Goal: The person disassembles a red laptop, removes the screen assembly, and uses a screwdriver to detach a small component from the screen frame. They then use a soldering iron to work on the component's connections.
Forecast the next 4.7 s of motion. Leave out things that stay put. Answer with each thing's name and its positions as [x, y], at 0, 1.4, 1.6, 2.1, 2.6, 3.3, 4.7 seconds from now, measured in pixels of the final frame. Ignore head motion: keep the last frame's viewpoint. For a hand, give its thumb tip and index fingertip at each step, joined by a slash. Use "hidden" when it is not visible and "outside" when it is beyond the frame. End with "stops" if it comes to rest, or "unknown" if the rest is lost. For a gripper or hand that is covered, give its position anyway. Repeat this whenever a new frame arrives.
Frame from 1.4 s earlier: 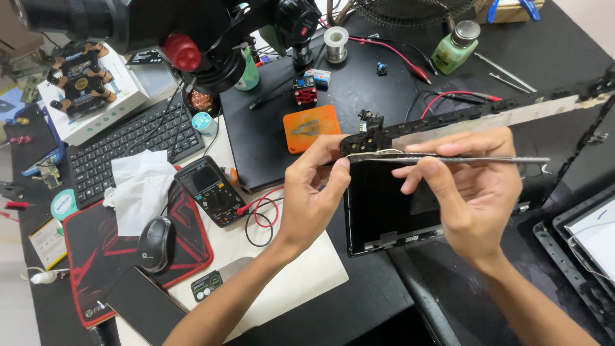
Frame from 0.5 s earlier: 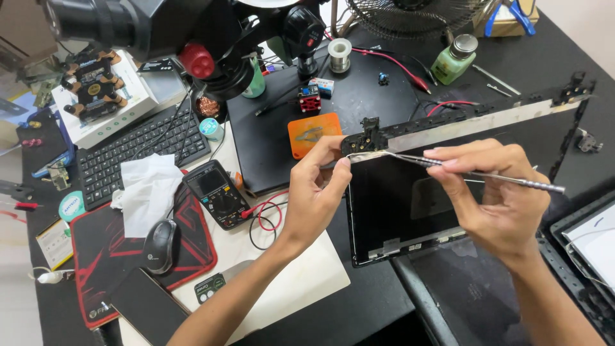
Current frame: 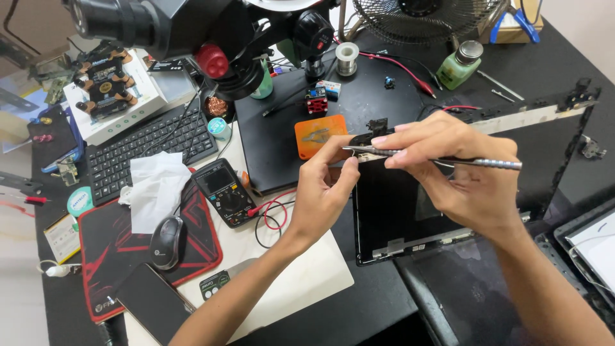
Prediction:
slim metal precision tool: [437, 158] [451, 201] [443, 201] [416, 205] [438, 148] [440, 149] [455, 179]
right hand: [398, 159]/[405, 154] [418, 188]/[422, 185] [412, 188]/[416, 184] [395, 193]/[395, 186] [431, 150]/[434, 142] [433, 149]/[436, 144] [426, 172]/[445, 163]

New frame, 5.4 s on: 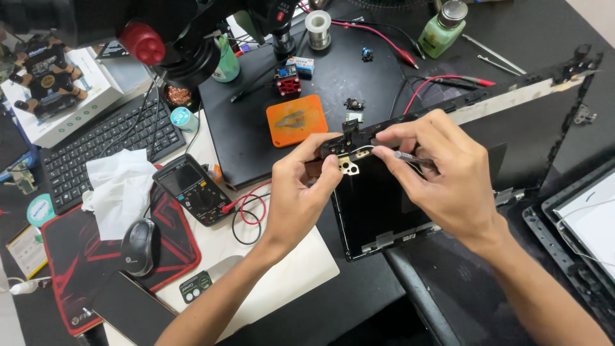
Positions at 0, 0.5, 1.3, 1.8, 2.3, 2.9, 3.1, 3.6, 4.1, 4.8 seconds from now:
black laptop screen assembly: [452, 163] [445, 173] [448, 170] [450, 174] stops
slim metal precision tool: [415, 160] [400, 169] [390, 166] [422, 153] [418, 158] [414, 160] [410, 165] [400, 178] [394, 188] [402, 190]
left hand: [338, 159]/[346, 144] [338, 158]/[348, 140] [347, 159]/[355, 144] [355, 163]/[350, 160] [353, 161]/[350, 158] [354, 163]/[350, 160] stops
right hand: [383, 152]/[386, 131] [385, 161]/[378, 136] [371, 153]/[380, 142] [395, 151]/[397, 137] [392, 158]/[388, 142] [388, 154]/[383, 138] [385, 160]/[378, 142] [389, 169]/[373, 149] [390, 176]/[363, 161] [398, 172]/[374, 156]

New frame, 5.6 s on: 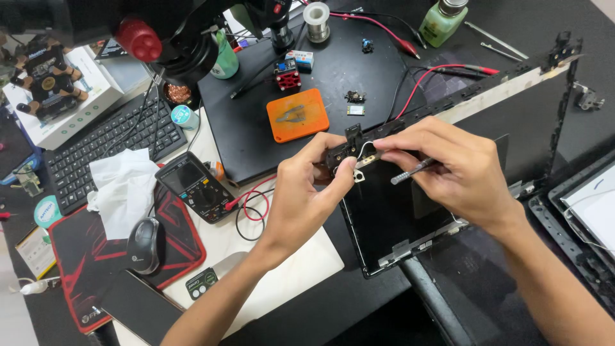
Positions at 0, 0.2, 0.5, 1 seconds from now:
slim metal precision tool: [419, 168] [405, 180] [397, 188] [394, 190]
right hand: [389, 156]/[383, 138] [400, 163]/[374, 150] [392, 169]/[362, 162] [391, 170]/[360, 159]

